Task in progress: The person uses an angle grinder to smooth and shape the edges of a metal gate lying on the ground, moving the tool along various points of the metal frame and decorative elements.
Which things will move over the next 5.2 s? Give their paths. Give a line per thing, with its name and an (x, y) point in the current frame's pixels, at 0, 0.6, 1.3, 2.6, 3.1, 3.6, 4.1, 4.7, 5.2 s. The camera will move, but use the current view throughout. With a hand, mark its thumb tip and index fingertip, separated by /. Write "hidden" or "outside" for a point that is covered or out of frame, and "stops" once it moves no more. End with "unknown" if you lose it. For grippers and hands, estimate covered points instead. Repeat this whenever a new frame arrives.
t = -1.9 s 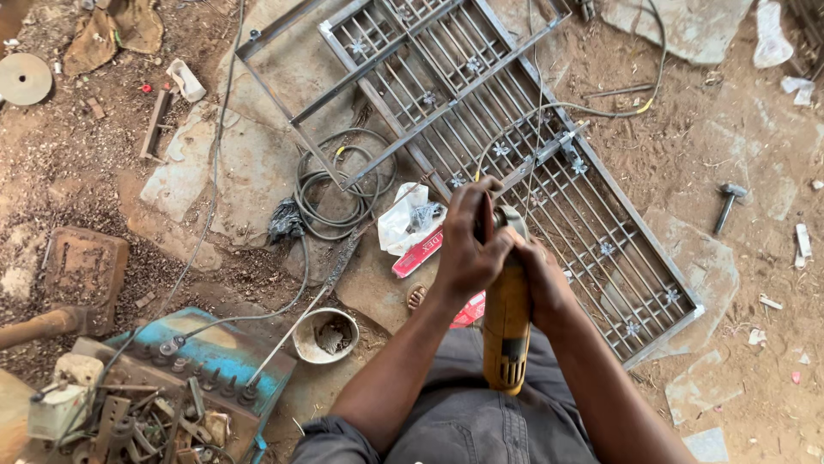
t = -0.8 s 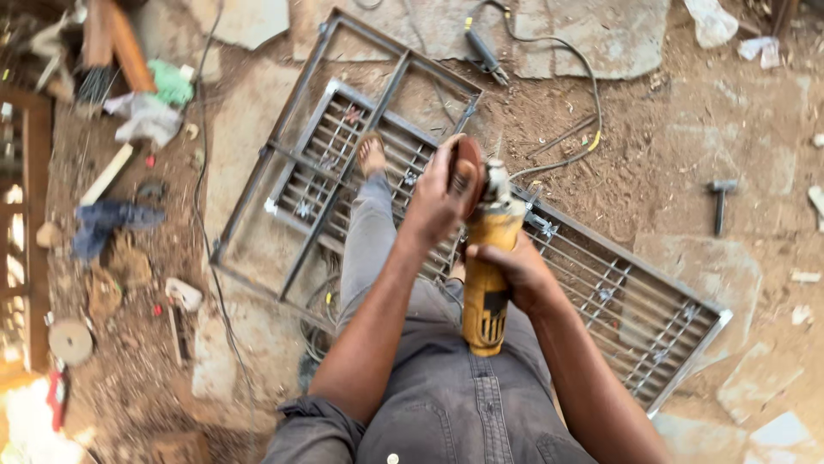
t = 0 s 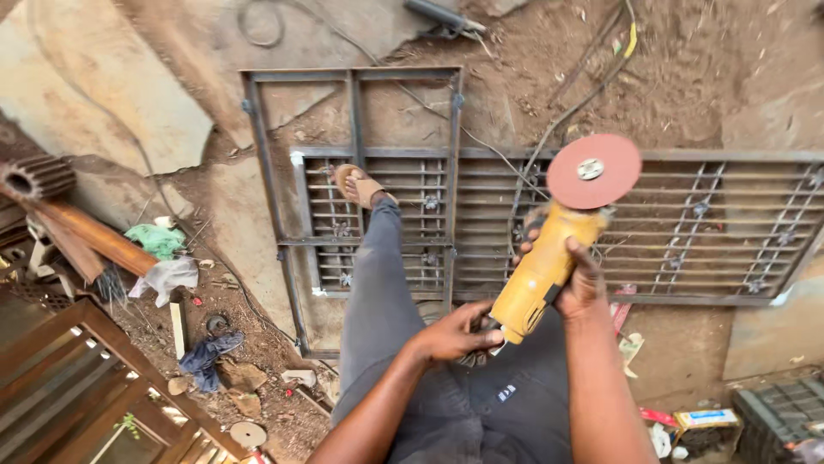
yellow angle grinder: (556, 251) (519, 185) (474, 138) (474, 127) (474, 127) (475, 125) (474, 117) stops
left hand: (503, 338)/(513, 317) (521, 258)/(520, 251) (489, 166)/(459, 148) (491, 158)/(464, 145) (491, 158)/(461, 142) (493, 155)/(464, 144) (492, 147)/(462, 134) stops
right hand: (571, 244)/(545, 217) (514, 175)/(508, 174) (461, 150)/(465, 146) (463, 135)/(469, 137) (462, 137)/(474, 142) (463, 133)/(470, 136) (461, 123)/(472, 128) stops

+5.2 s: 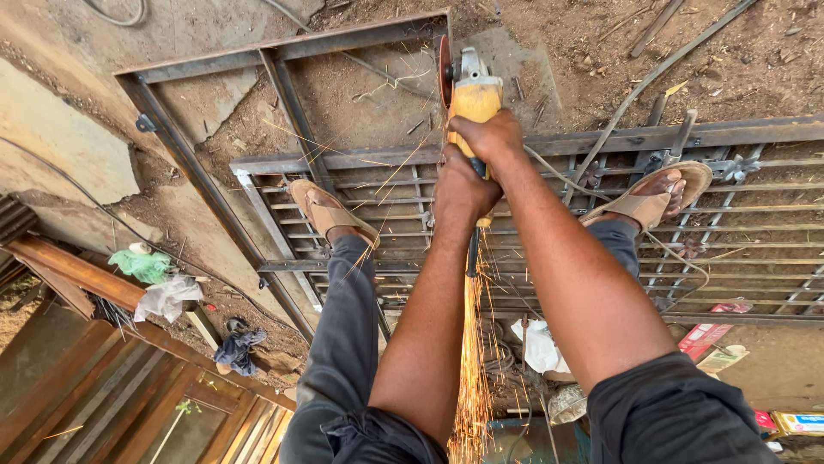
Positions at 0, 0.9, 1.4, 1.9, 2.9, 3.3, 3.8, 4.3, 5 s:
yellow angle grinder: (475, 111) (477, 126) (474, 105) (476, 130) (474, 101) (474, 105) (474, 126) (473, 110) (475, 103)
left hand: (503, 181)/(453, 156) (508, 198)/(456, 170) (507, 171)/(457, 149) (507, 203)/(457, 175) (502, 172)/(454, 148) (500, 179)/(453, 154) (501, 197)/(449, 168) (498, 182)/(453, 158) (501, 177)/(453, 149)
right hand: (454, 122)/(486, 123) (457, 142)/(492, 141) (454, 119)/(492, 118) (456, 145)/(495, 142) (450, 113)/(488, 114) (451, 119)/(485, 120) (452, 139)/(482, 143) (450, 122)/(473, 124) (453, 116)/(475, 118)

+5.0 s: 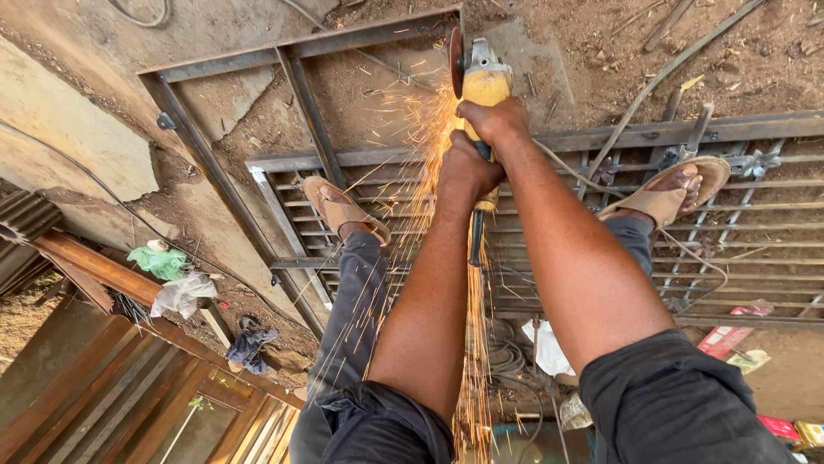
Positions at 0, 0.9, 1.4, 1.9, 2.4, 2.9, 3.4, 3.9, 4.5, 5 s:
yellow angle grinder: (485, 98) (484, 121) (488, 162) (488, 132) (487, 117) (492, 239) (608, 288) (614, 345) (498, 340) (500, 326)
left hand: (511, 170)/(463, 144) (511, 186)/(463, 164) (511, 218)/(468, 195) (514, 190)/(461, 161) (514, 181)/(462, 152) (515, 290)/(471, 262) (636, 367)/(580, 330) (640, 419)/(587, 378) (519, 387)/(489, 371) (519, 370)/(490, 353)
right hand: (463, 111)/(485, 114) (462, 131)/(488, 136) (467, 172)/(484, 175) (465, 135)/(480, 137) (466, 127)/(489, 133) (476, 239)/(483, 244) (578, 296)/(583, 280) (589, 347)/(589, 326) (485, 346)/(489, 340) (487, 330)/(495, 323)

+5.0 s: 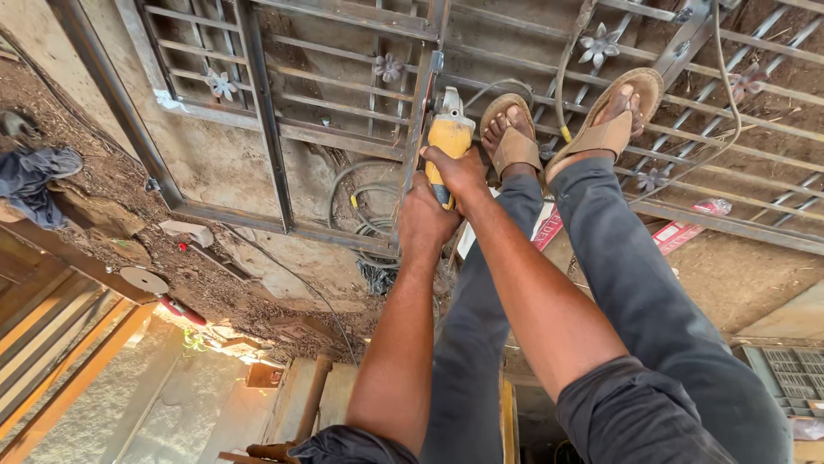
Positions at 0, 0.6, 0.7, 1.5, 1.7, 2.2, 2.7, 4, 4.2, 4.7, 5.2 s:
yellow angle grinder: (448, 142) (450, 136) (447, 138) (450, 129) (456, 115) (454, 120) (459, 104) (452, 115) (456, 104) (450, 120) (453, 111)
left hand: (462, 206)/(423, 179) (465, 202)/(426, 179) (465, 203)/(428, 180) (460, 201)/(420, 166) (467, 188)/(429, 159) (465, 193)/(426, 161) (473, 178)/(434, 152) (464, 192)/(422, 158) (471, 182)/(429, 154) (461, 192)/(425, 166) (463, 188)/(425, 157)
right hand: (426, 148)/(437, 146) (427, 148)/(440, 144) (426, 149)/(449, 147) (428, 139)/(448, 137) (435, 126)/(446, 125) (433, 131)/(451, 130) (439, 115)/(443, 112) (431, 126)/(449, 128) (435, 117)/(443, 118) (429, 129)/(445, 131) (430, 120)/(447, 123)

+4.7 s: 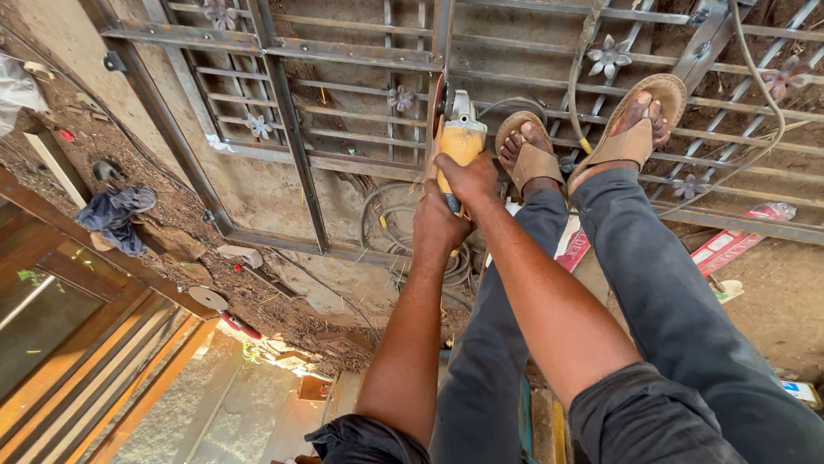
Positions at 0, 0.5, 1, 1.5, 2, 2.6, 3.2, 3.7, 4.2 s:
yellow angle grinder: (460, 147) (461, 138) (460, 142) (456, 167) (459, 156) (462, 145) (462, 143) (463, 137) (464, 129)
right hand: (440, 157)/(458, 157) (440, 149)/(459, 149) (440, 154)/(461, 155) (434, 175)/(462, 175) (438, 166)/(456, 161) (440, 157)/(452, 156) (441, 155)/(454, 152) (442, 148)/(452, 146) (443, 141)/(455, 140)

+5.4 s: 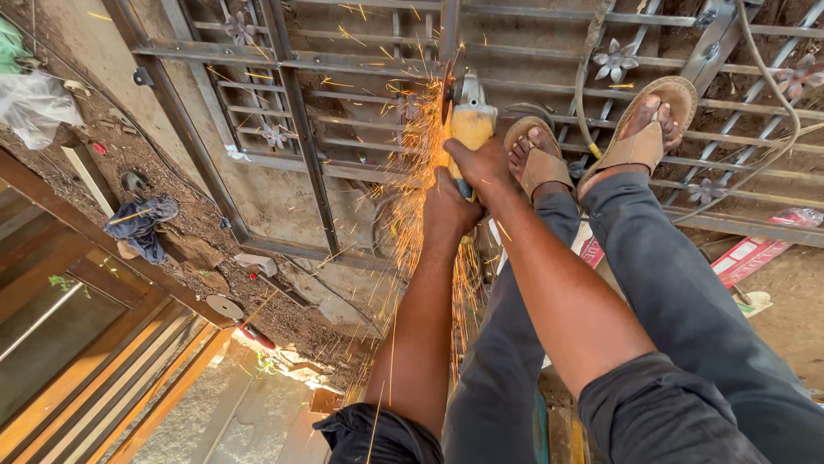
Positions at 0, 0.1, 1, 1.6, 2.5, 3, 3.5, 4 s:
yellow angle grinder: (471, 133) (469, 141) (477, 131) (475, 136) (471, 157) (471, 144) (464, 180) (471, 169)
left hand: (486, 201)/(448, 183) (487, 210)/(449, 190) (498, 201)/(458, 179) (495, 204)/(457, 182) (494, 221)/(455, 202) (495, 210)/(456, 193) (490, 240)/(452, 222) (489, 233)/(451, 212)
right hand: (449, 144)/(462, 144) (451, 154)/(462, 153) (457, 142)/(461, 141) (456, 146)/(463, 146) (451, 170)/(478, 171) (452, 158)/(478, 157) (447, 194)/(465, 191) (453, 179)/(459, 177)

